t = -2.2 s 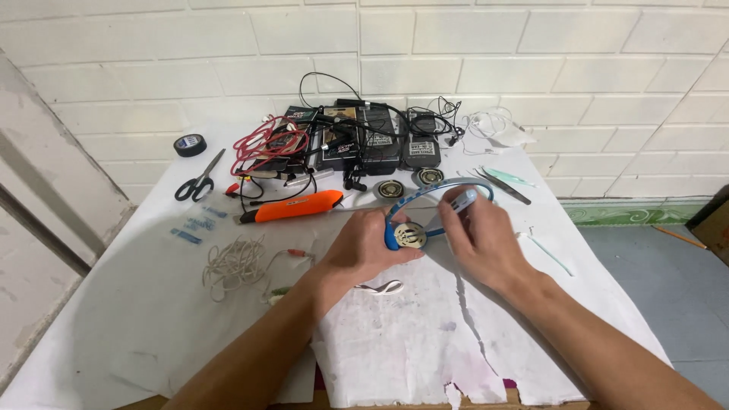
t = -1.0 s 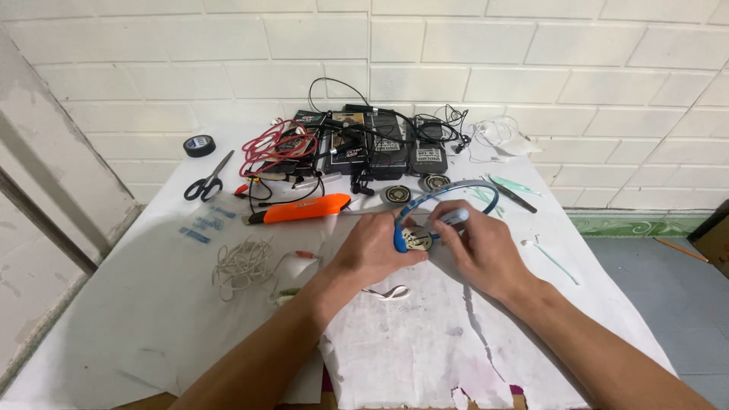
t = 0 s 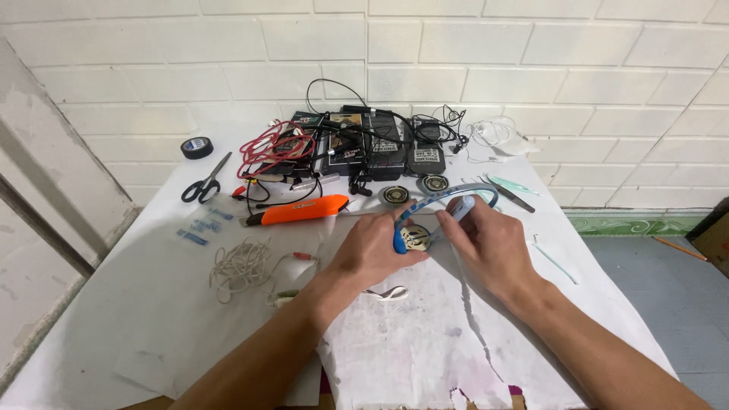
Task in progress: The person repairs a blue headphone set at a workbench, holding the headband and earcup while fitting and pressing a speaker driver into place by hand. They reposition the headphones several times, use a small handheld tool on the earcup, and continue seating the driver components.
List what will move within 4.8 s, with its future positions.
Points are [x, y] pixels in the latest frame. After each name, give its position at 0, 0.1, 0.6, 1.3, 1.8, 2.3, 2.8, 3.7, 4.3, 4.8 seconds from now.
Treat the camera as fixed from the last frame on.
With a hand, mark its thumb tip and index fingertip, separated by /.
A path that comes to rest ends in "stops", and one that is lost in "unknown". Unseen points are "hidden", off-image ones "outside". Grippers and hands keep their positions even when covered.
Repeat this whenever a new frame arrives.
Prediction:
left hand: [423, 254]/[411, 206] [422, 253]/[411, 203] [423, 256]/[411, 199] [426, 251]/[412, 219] [421, 253]/[408, 222] [422, 257]/[413, 212] [421, 257]/[412, 205] [425, 252]/[409, 222] [422, 252]/[411, 213] [422, 253]/[412, 202]
right hand: [445, 216]/[451, 218] [446, 215]/[451, 218] [438, 230]/[443, 222] [441, 223]/[446, 220] [452, 213]/[453, 205] [447, 214]/[449, 209] [435, 222]/[435, 213] [440, 214]/[441, 209] [443, 208]/[451, 209] [433, 224]/[442, 220]

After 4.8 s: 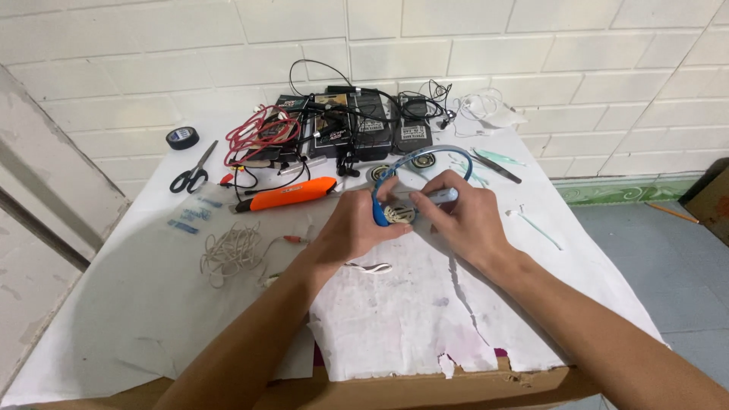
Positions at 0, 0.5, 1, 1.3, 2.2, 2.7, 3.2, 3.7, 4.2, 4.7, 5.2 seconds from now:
light blue pen-shaped tool: [436, 198] [431, 202] [428, 202] [428, 206] [434, 206] [445, 198] [440, 193] [433, 192] [442, 193] [451, 182] [439, 191]
left hand: [408, 229]/[397, 179] [407, 228]/[396, 177] [408, 228]/[397, 176] [407, 226]/[396, 174] [406, 228]/[395, 176] [408, 229]/[395, 178] [404, 227]/[397, 196] [408, 225]/[400, 188] [405, 227]/[398, 197] [405, 228]/[402, 196] [404, 227]/[402, 186]
right hand: [417, 200]/[426, 196] [414, 203]/[417, 197] [413, 205]/[414, 199] [412, 206]/[411, 202] [414, 202]/[414, 201] [424, 196]/[423, 197] [418, 200]/[430, 177] [412, 198]/[417, 188] [419, 198]/[426, 200] [426, 189]/[433, 181] [419, 195]/[423, 184]

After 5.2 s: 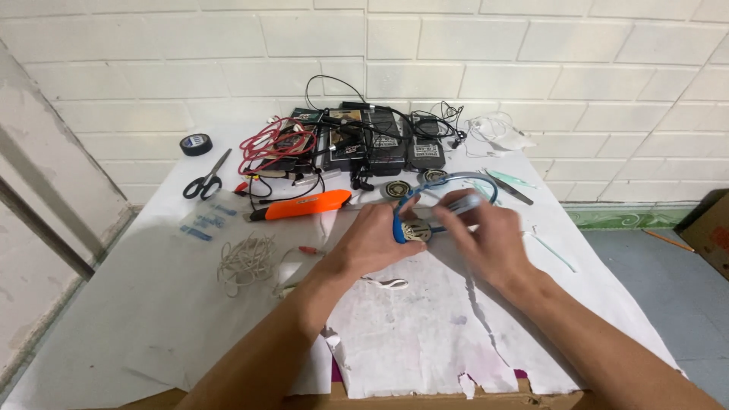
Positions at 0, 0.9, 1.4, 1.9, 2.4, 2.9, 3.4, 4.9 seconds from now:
light blue pen-shaped tool: [458, 207] [464, 211] [464, 205] [462, 208] [451, 215] [453, 213] [440, 212] [448, 209]
left hand: [422, 242]/[419, 202] [420, 244]/[416, 198] [420, 245]/[416, 200] [419, 242]/[420, 211] [422, 242]/[418, 217] [419, 241]/[416, 215] stops
right hand: [438, 211]/[442, 201] [445, 210]/[447, 211] [448, 205]/[449, 203] [442, 208]/[446, 207] [432, 220]/[437, 215] [433, 220]/[435, 210] stops

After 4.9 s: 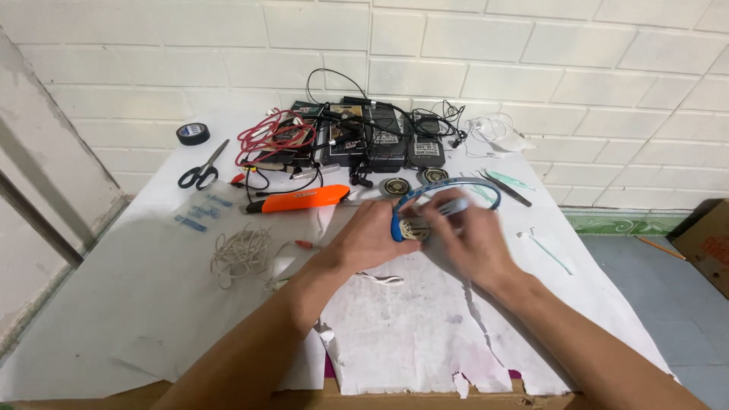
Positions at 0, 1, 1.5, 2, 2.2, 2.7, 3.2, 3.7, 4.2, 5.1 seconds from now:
blue headphones: [410, 227] [412, 232] [414, 234] [416, 232] [424, 238] [420, 242] [415, 270] [402, 269] stops
light blue pen-shaped tool: [449, 208] [519, 286] stops
clear plastic bag with small blue items: [202, 212] [202, 212] [202, 212] [202, 212] [202, 212] [202, 212] [215, 199] [209, 180] [357, 174] [385, 218]
left hand: [421, 242]/[413, 210] [420, 257]/[422, 212] [424, 264]/[422, 217] [426, 263]/[421, 221] [432, 261]/[425, 223] [418, 243]/[402, 218] [245, 201]/[203, 197] [240, 187]/[196, 182] [376, 211]/[362, 136] [400, 237]/[406, 184]
right hand: [429, 212]/[431, 207] [563, 240]/[562, 238] [548, 257]/[556, 262] [519, 175]/[522, 173] [503, 193]/[509, 191] [494, 169]/[474, 156] [453, 194]/[438, 200] [443, 211]/[452, 221] [407, 182]/[396, 162] [392, 232]/[377, 228]

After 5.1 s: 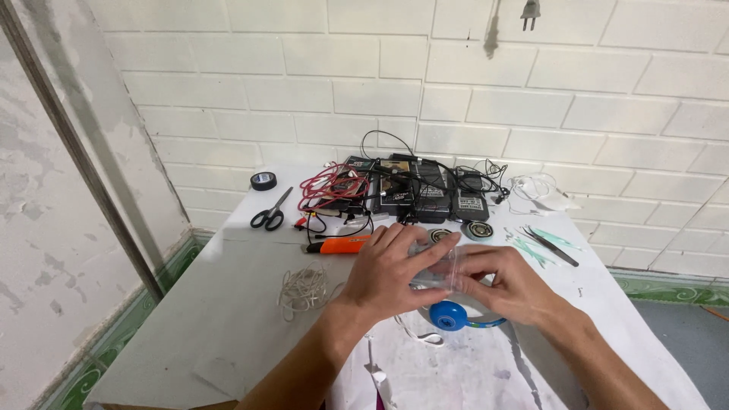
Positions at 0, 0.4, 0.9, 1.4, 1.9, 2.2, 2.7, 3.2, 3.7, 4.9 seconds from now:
blue headphones: [449, 315] [449, 315] [449, 315] [449, 315] [449, 315] [449, 315] [449, 315] [432, 309] [435, 314] [425, 236]
clear plastic bag with small blue items: [439, 268] [433, 278] [430, 273] [411, 249] [415, 248] [353, 206] [300, 252] stops
tiny thin cleaning brush: hidden hidden hidden hidden hidden [472, 236] [455, 289] [452, 258] [449, 289] hidden
left hand: [450, 286]/[459, 239] [441, 301]/[451, 244] [442, 295]/[446, 241] [428, 277]/[423, 213] [423, 271]/[420, 219] [366, 212]/[344, 191] [431, 262]/[404, 278] [417, 295]/[415, 255] [450, 348]/[422, 315] [439, 246]/[415, 228]
right hand: [445, 282]/[430, 277] [438, 298]/[417, 296] [450, 292]/[416, 287] [434, 278]/[431, 266] [440, 278]/[431, 263] [471, 240]/[473, 243] [453, 288]/[453, 279] [465, 267]/[459, 256] [442, 290]/[432, 291] [444, 228]/[443, 228]

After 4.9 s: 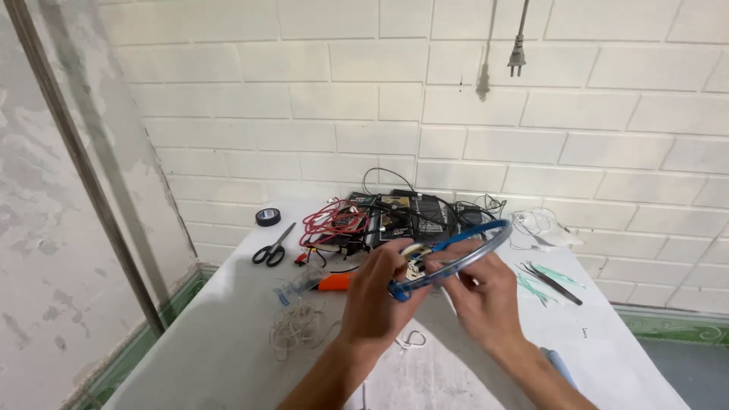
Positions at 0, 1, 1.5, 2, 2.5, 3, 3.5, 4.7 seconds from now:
blue headphones: [415, 272] [412, 291] [415, 291] [419, 298] [426, 297] [414, 287] [415, 296] [415, 291]
tiny thin cleaning brush: hidden [425, 283] hidden hidden hidden [441, 285] [439, 287] hidden
left hand: [430, 281]/[406, 263] [430, 299]/[413, 268] [429, 300]/[403, 294] [427, 310]/[406, 300] [436, 308]/[416, 289] [434, 301]/[401, 289] [430, 312]/[421, 258] [424, 309]/[415, 248]
right hand: [434, 264]/[433, 264] [430, 287]/[426, 280] [442, 287]/[441, 283] [433, 277]/[438, 286] [446, 281]/[443, 276] [435, 286]/[428, 280] [437, 287]/[431, 284] [448, 286]/[449, 297]

